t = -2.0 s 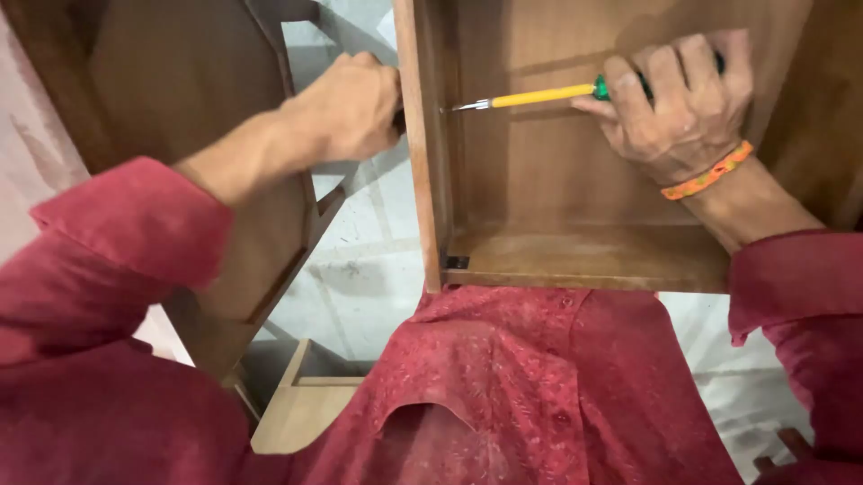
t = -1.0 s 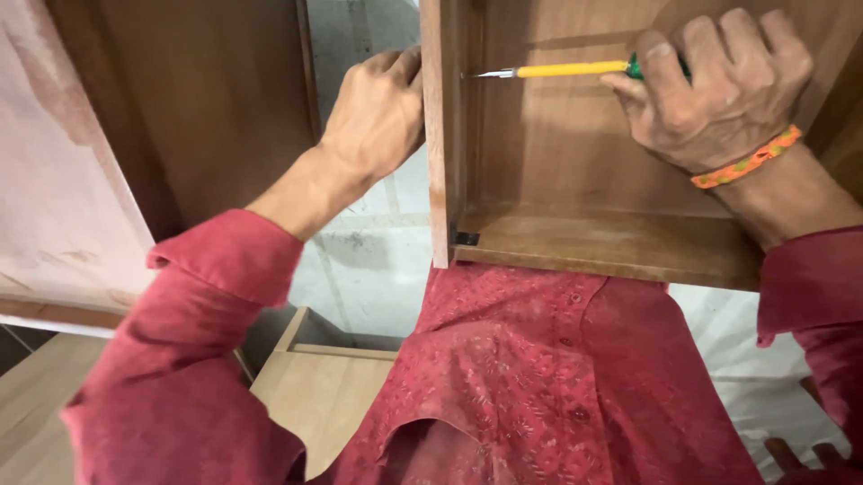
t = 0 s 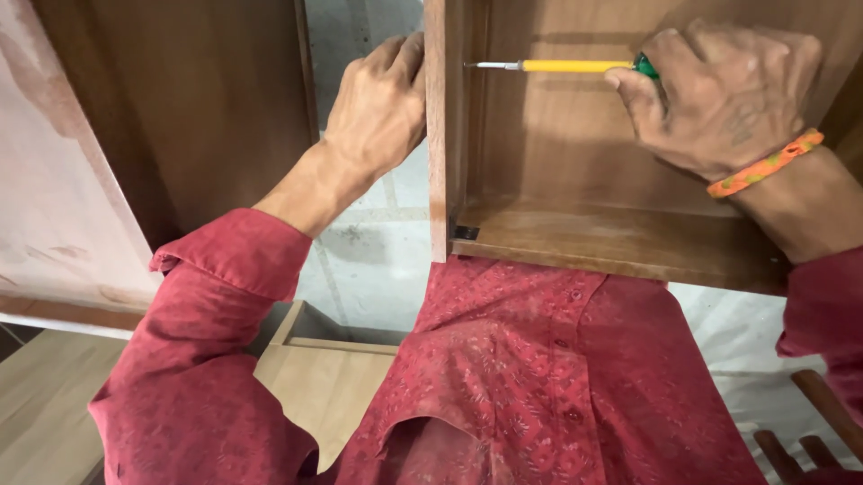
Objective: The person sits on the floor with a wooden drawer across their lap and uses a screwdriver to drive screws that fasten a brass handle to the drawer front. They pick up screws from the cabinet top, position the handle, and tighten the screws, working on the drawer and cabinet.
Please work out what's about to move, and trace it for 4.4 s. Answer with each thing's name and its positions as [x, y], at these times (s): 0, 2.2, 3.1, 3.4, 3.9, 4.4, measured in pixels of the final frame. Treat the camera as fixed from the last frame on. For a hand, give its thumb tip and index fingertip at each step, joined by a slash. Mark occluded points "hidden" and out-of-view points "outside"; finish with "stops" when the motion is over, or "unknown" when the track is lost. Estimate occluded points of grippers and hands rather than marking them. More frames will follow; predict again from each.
yellow screwdriver with green handle: [607, 66] hidden [623, 266] [631, 272] [639, 268] [627, 272]
wooden drawer with brass handle: [631, 115] [638, 69] [636, 25] [652, 29] [661, 34] [658, 41]
left hand: [421, 95]/[429, 50] [391, 59]/[405, 74] outside outside outside outside

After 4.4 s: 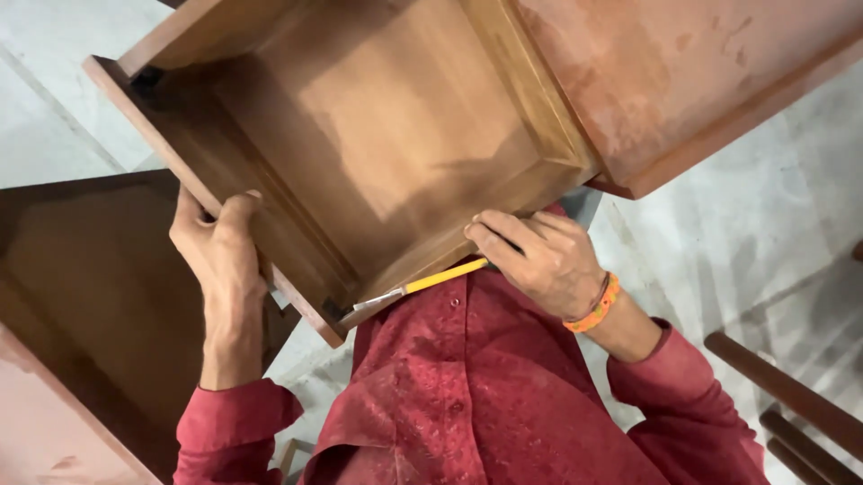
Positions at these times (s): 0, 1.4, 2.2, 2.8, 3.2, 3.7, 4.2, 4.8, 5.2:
yellow screwdriver with green handle: [458, 271] [510, 175] [550, 234] [586, 265] [555, 250] [555, 248] [564, 257] [552, 260] [555, 264]
wooden drawer with brass handle: [357, 141] [391, 132] [380, 116] [337, 75] [387, 86] [426, 54] [354, 46] [383, 20] [415, 45]
left hand: [245, 192]/[232, 164] [288, 173]/[269, 142] [291, 162]/[257, 116] [328, 95]/outside [393, 73]/outside [391, 32]/[382, 33] [313, 101]/[320, 111] [362, 29]/[375, 37] [389, 24]/[395, 39]
right hand: [493, 245]/[476, 225] [500, 192]/[523, 194] [523, 231]/[533, 220] [557, 257]/[543, 250] [515, 252]/[517, 246] [514, 247]/[517, 242] [522, 251]/[526, 247] [510, 259]/[517, 253] [513, 261]/[521, 253]

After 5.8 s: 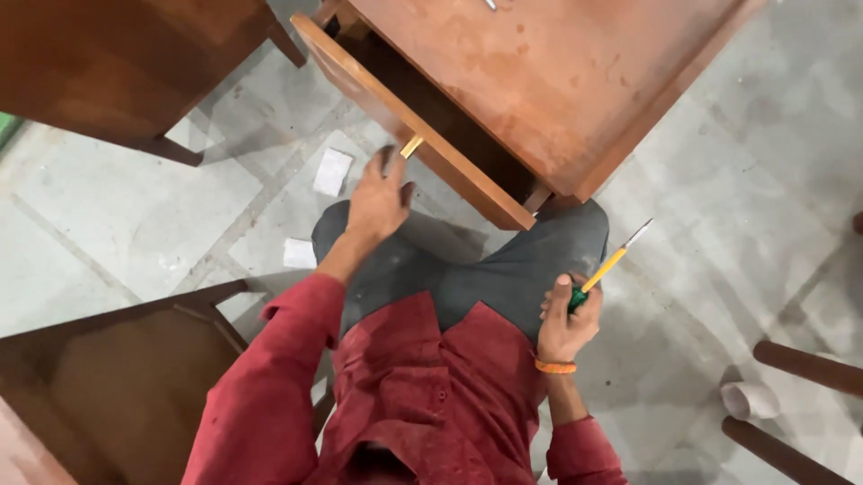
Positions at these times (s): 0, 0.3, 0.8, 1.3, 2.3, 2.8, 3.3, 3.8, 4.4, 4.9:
yellow screwdriver with green handle: [600, 272] [586, 280] [582, 285] [587, 292] [591, 286] [585, 286] [578, 283] [585, 284] [584, 275] [583, 263]
wooden drawer with brass handle: [431, 121] [431, 121] [431, 121] [431, 121] [431, 121] [407, 150] [436, 155] [451, 138] stops
wooden drawer without handle: [425, 169] [425, 169] [425, 169] [425, 169] [425, 169] [425, 169] [425, 169] [425, 169] [419, 162] [405, 174]
left hand: [411, 189]/[399, 152] [415, 184]/[412, 165] [414, 177]/[410, 171] [408, 182]/[405, 172] [397, 175]/[396, 166] [404, 212]/[371, 172] [422, 197]/[398, 135] [426, 180]/[406, 165] [424, 156]/[394, 154] [386, 198]/[363, 190]
right hand: [565, 279]/[571, 278] [551, 286]/[559, 287] [547, 289]/[558, 290] [552, 293]/[561, 293] [558, 291]/[566, 292] [553, 289]/[562, 291] [547, 290]/[555, 290] [551, 288]/[560, 290] [549, 283]/[557, 282] [550, 270]/[558, 271]

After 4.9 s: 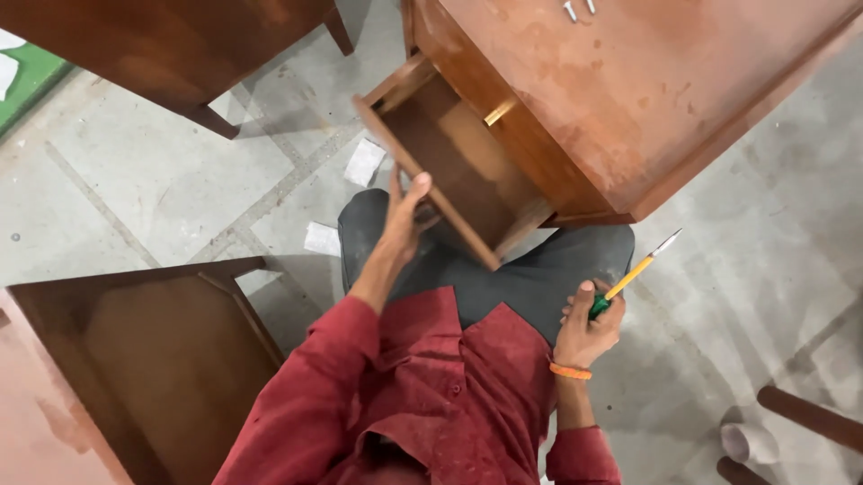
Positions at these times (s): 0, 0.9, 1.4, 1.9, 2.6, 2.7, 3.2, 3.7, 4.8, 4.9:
yellow screwdriver with green handle: [624, 282] [622, 279] [633, 275] [564, 321] [532, 340] [527, 346] [534, 356] [529, 367] [544, 335] [573, 338]
wooden drawer without handle: [452, 159] [395, 198] stops
small silver screw: hidden hidden hidden [494, 255] [435, 317] [433, 319] [434, 325] [429, 329] [453, 329] [485, 326]
left hand: [425, 180]/[399, 164] [533, 28]/outside [540, 45]/[543, 26] [471, 277]/[482, 249] [415, 324]/[408, 306] [414, 325]/[405, 308] [410, 333]/[400, 316] [410, 331]/[397, 318] [395, 327]/[382, 317] [368, 316]/[359, 305]
right hand: [588, 283]/[593, 284] [586, 280]/[593, 279] [600, 285]/[601, 282] [506, 306]/[514, 289] [449, 323]/[459, 315] [447, 324]/[456, 317] [449, 334]/[461, 326] [444, 336]/[458, 331] [465, 334]/[471, 326] [489, 335]/[493, 326]

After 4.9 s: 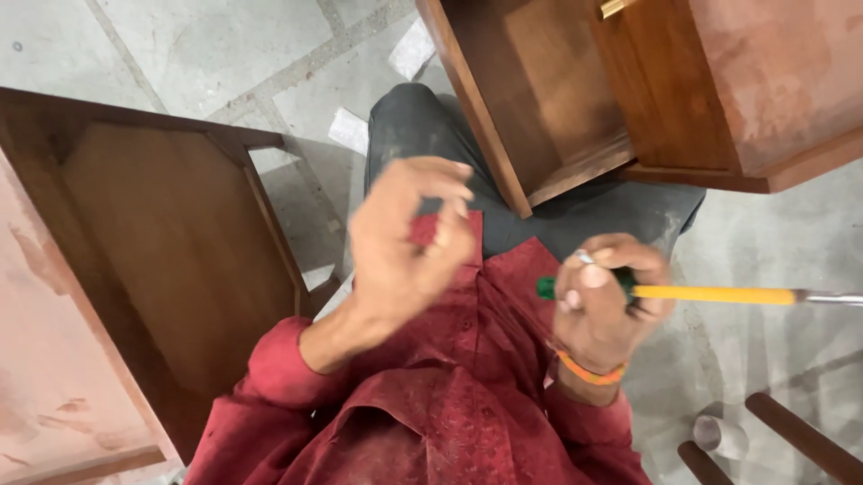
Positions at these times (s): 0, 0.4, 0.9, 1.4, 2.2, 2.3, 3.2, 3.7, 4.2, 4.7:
yellow screwdriver with green handle: [701, 294] [696, 303] [683, 317] [641, 331] [586, 263] [590, 259] [655, 270] [663, 274] [668, 308] [667, 302]
small silver screw: [585, 257] [571, 258] [558, 260] [542, 256] [502, 247] [504, 250] [580, 284] [565, 279] [556, 288] [549, 281]
left hand: [462, 211]/[463, 195] [458, 211]/[462, 191] [528, 274]/[530, 248] [518, 258]/[523, 238] [489, 256]/[485, 237] [494, 257]/[488, 238] [465, 230]/[455, 222] [531, 281]/[523, 258] [532, 296]/[543, 274] [531, 293]/[542, 271]
right hand: [585, 268]/[597, 259] [576, 268]/[592, 262] [563, 269]/[582, 267] [539, 259]/[557, 265] [513, 251]/[512, 247] [517, 255]/[512, 247] [600, 274]/[570, 287] [595, 277]/[568, 283] [580, 290]/[566, 285] [568, 276]/[561, 281]

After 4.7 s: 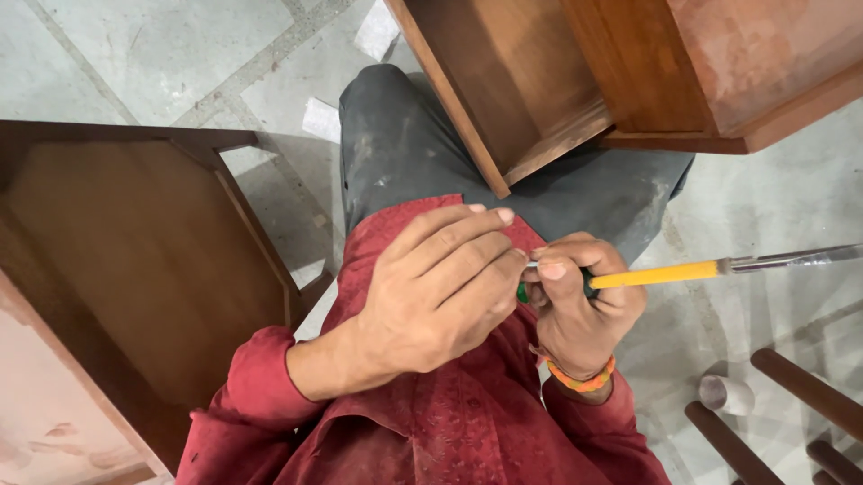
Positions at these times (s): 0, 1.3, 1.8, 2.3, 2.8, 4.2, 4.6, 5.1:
yellow screwdriver with green handle: [654, 276] [581, 248] [491, 43] outside [445, 4] outside [438, 8] outside
left hand: [512, 277]/[519, 254] [475, 236]/[477, 232] [378, 115]/[391, 120] [396, 136]/[401, 139] [394, 121]/[395, 127] [398, 122]/[403, 126] [394, 104]/[398, 105] outside
right hand: [552, 258]/[547, 263] [505, 248]/[510, 240] [456, 82]/[459, 70] [450, 20]/[447, 13] [439, 28]/[443, 23] [456, 29]/[445, 7] [437, 43]/[431, 32] [450, 3]/outside

